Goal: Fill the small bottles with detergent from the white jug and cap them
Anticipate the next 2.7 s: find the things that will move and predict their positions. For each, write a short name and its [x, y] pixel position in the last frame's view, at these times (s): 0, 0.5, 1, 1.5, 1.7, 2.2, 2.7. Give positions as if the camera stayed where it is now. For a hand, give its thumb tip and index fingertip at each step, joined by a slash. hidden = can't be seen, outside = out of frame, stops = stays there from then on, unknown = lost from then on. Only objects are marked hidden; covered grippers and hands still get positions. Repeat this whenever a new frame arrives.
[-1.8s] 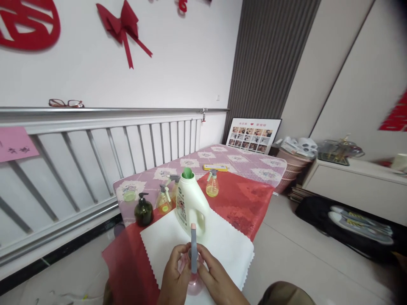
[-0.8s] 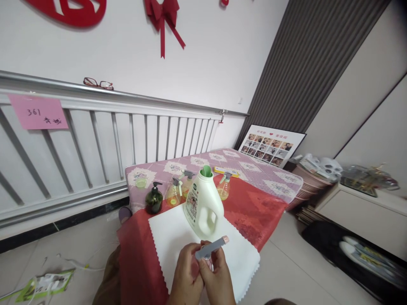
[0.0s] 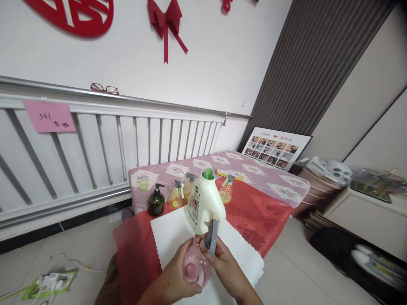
left hand: [198, 290]/[193, 237] [198, 288]/[188, 246] [199, 285]/[190, 244] [199, 286]/[193, 246] [199, 286]/[192, 246] [199, 286]/[190, 244] unknown
right hand: [205, 247]/[200, 241] [197, 251]/[200, 243] [197, 249]/[194, 241] [196, 250]/[192, 248] [196, 250]/[193, 239] [198, 250]/[200, 242] [200, 252]/[198, 248]

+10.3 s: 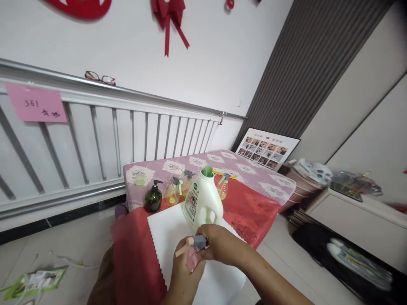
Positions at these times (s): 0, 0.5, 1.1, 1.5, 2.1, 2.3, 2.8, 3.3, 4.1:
pink spray bottle with gray trigger head: [194, 255] [196, 250] stops
left hand: [201, 257]/[200, 242] [199, 251]/[197, 241] [198, 251]/[199, 241] [195, 250]/[193, 239] [195, 248]/[198, 241] [195, 249]/[199, 242] [195, 252]/[197, 239] [194, 249]/[198, 242] [194, 254]/[188, 234]
right hand: [203, 258]/[200, 250] [202, 250]/[200, 246] [196, 247]/[192, 225] [193, 244]/[189, 229] [194, 246]/[194, 241] [195, 247]/[192, 236] [195, 246]/[190, 237] [193, 245]/[195, 243] [193, 246]/[191, 243]

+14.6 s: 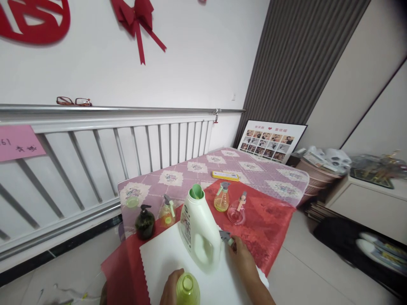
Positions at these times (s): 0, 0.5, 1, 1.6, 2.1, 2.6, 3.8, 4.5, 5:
white detergent jug: [200, 228] [200, 228] [200, 228] [201, 229] [213, 225] [229, 244] [227, 251] [225, 248] [225, 248]
right hand: [230, 244]/[229, 239] [229, 244]/[228, 237] [207, 241]/[208, 235] [206, 240]/[208, 236] [220, 225]/[223, 226] [233, 239]/[235, 237] [224, 243]/[232, 243] [221, 237]/[227, 235] [221, 236]/[228, 236]

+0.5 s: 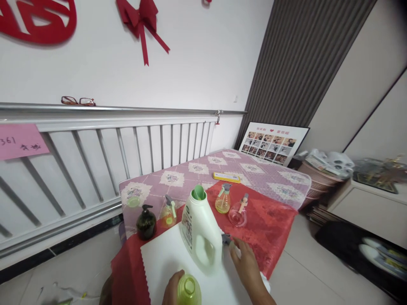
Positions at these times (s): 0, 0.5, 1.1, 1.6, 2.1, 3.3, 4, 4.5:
white detergent jug: [201, 229] [201, 230] [202, 230] [214, 226] [231, 246] [229, 253] [227, 250] [228, 249]
right hand: [230, 246]/[229, 239] [208, 243]/[209, 236] [207, 241]/[209, 237] [222, 227]/[225, 227] [235, 241]/[237, 239] [226, 245]/[234, 245] [223, 239]/[229, 237] [223, 238]/[230, 238]

